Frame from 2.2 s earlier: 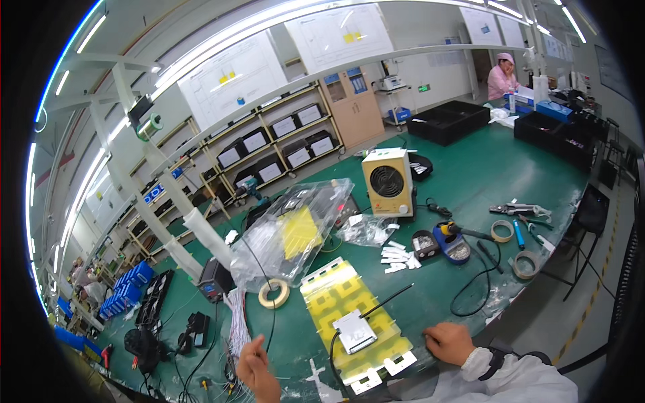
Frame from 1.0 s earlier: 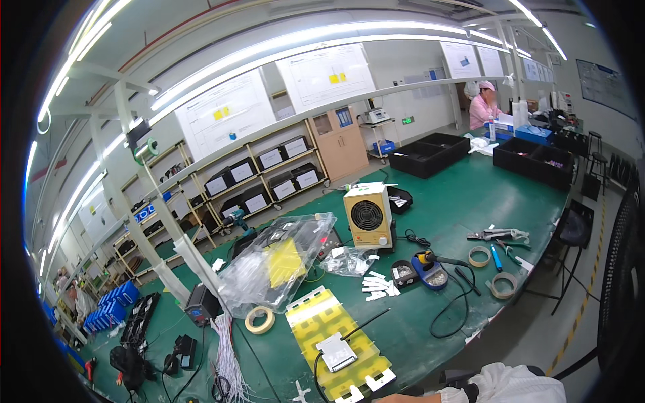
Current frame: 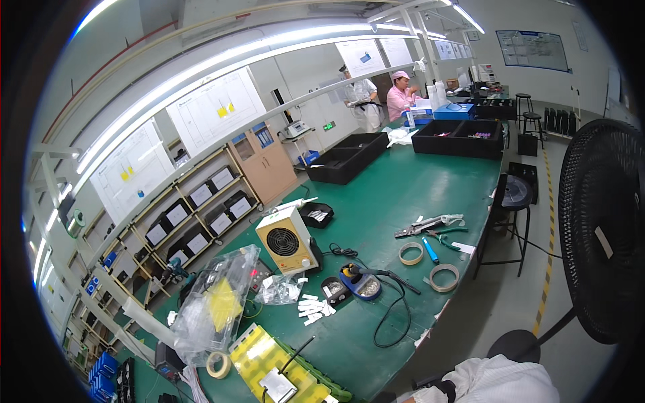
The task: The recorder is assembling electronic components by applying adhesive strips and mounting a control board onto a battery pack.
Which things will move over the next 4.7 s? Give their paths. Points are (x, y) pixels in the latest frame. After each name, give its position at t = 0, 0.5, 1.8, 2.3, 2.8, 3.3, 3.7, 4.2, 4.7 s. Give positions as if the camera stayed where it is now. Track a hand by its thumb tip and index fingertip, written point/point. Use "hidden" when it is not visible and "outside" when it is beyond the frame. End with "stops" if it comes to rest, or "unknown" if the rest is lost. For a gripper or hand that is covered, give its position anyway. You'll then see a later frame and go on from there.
soldering iron: (372, 272) (372, 272) (372, 276) (362, 298) (394, 339) (368, 377) outside stops
solder wire in black sleeve: hidden hidden outside outside (215, 400) outside outside stops
right hand: outside outside (359, 271)/(361, 266) (358, 299)/(350, 282) (388, 343)/(391, 329) (379, 392)/(373, 372) outside outside outside

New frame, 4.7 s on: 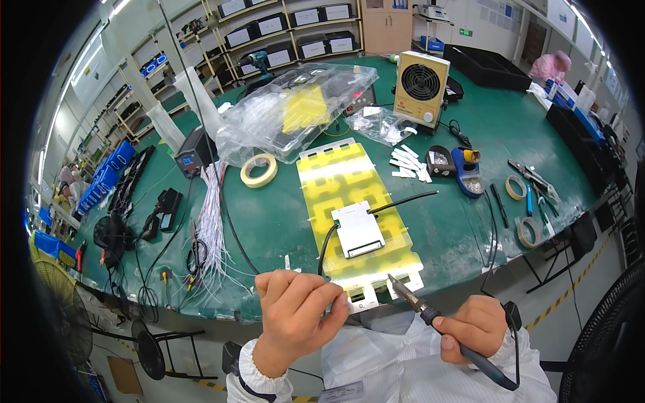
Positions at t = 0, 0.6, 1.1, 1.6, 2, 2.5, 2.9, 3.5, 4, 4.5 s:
solder wire in black sleeve: (230, 224) (234, 221) (240, 219) (245, 218) (248, 219) (253, 219) (256, 219) (250, 220) (265, 219) (268, 220)
left hand: (336, 297)/(335, 294) (346, 293)/(346, 291) (354, 293)/(354, 289) (353, 294)/(360, 288) (356, 294)/(359, 289) (360, 293)/(364, 285) (361, 294)/(364, 287) (364, 294)/(367, 286) (369, 292)/(376, 284) (369, 290)/(374, 286)

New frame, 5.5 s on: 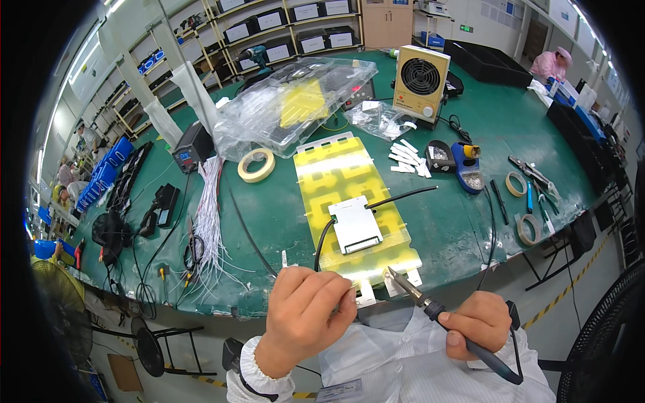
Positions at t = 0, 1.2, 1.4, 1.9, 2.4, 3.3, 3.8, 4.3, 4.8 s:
soldering iron: (444, 318) (436, 324) (434, 324) (424, 327) stops
solder wire in black sleeve: (243, 224) (218, 233) (224, 231) (216, 231) (221, 230) (239, 223) (241, 222) (219, 225) (231, 223)
left hand: (339, 289)/(347, 283) (315, 302)/(327, 293) (318, 302)/(323, 298) (321, 301)/(321, 300) (325, 300)/(325, 299) (340, 295)/(340, 293) (346, 295)/(349, 291) (325, 295)/(335, 284) (339, 296)/(343, 293)
right hand: (446, 327)/(442, 319) (438, 334)/(434, 327) (435, 334)/(432, 326) (423, 335)/(419, 327) unknown

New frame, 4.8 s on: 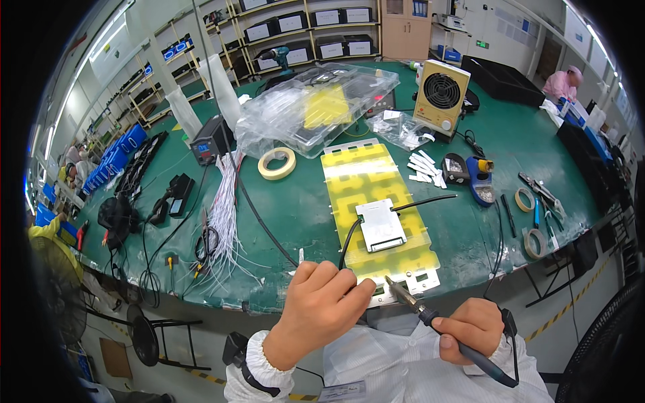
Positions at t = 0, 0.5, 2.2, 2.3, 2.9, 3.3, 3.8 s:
soldering iron: (438, 323) hidden (448, 317) (455, 310) (515, 190) (496, 181) (496, 188)
solder wire in black sleeve: (256, 216) (273, 213) (248, 223) (247, 219) (274, 215) (262, 209) hidden
left hand: (358, 294)/(364, 290) (370, 294)/(374, 286) (356, 303)/(364, 299) (358, 308)/(365, 305) (372, 320)/(380, 326) (347, 322)/(356, 324) (368, 327)/(373, 327)

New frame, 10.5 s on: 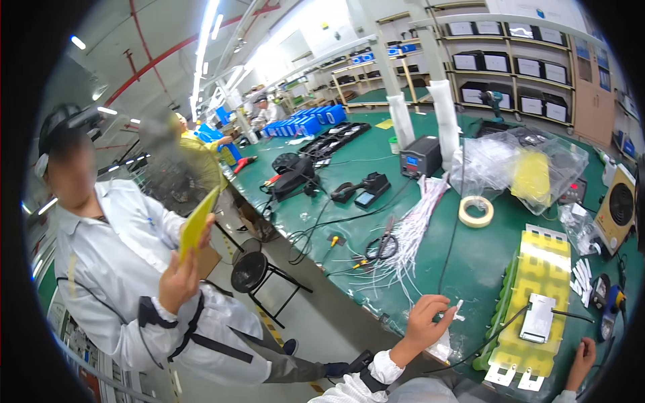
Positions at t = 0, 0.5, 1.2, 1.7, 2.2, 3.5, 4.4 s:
solder wire in black sleeve: (450, 247) (461, 239) (459, 244) (463, 242) (467, 244) (449, 245) (437, 272)
left hand: (455, 308)/(448, 310) (461, 307)/(454, 307) (459, 305)/(453, 307) (457, 311)/(451, 313) (459, 311)/(452, 314) (452, 308)/(446, 313) (442, 303)/(437, 306)

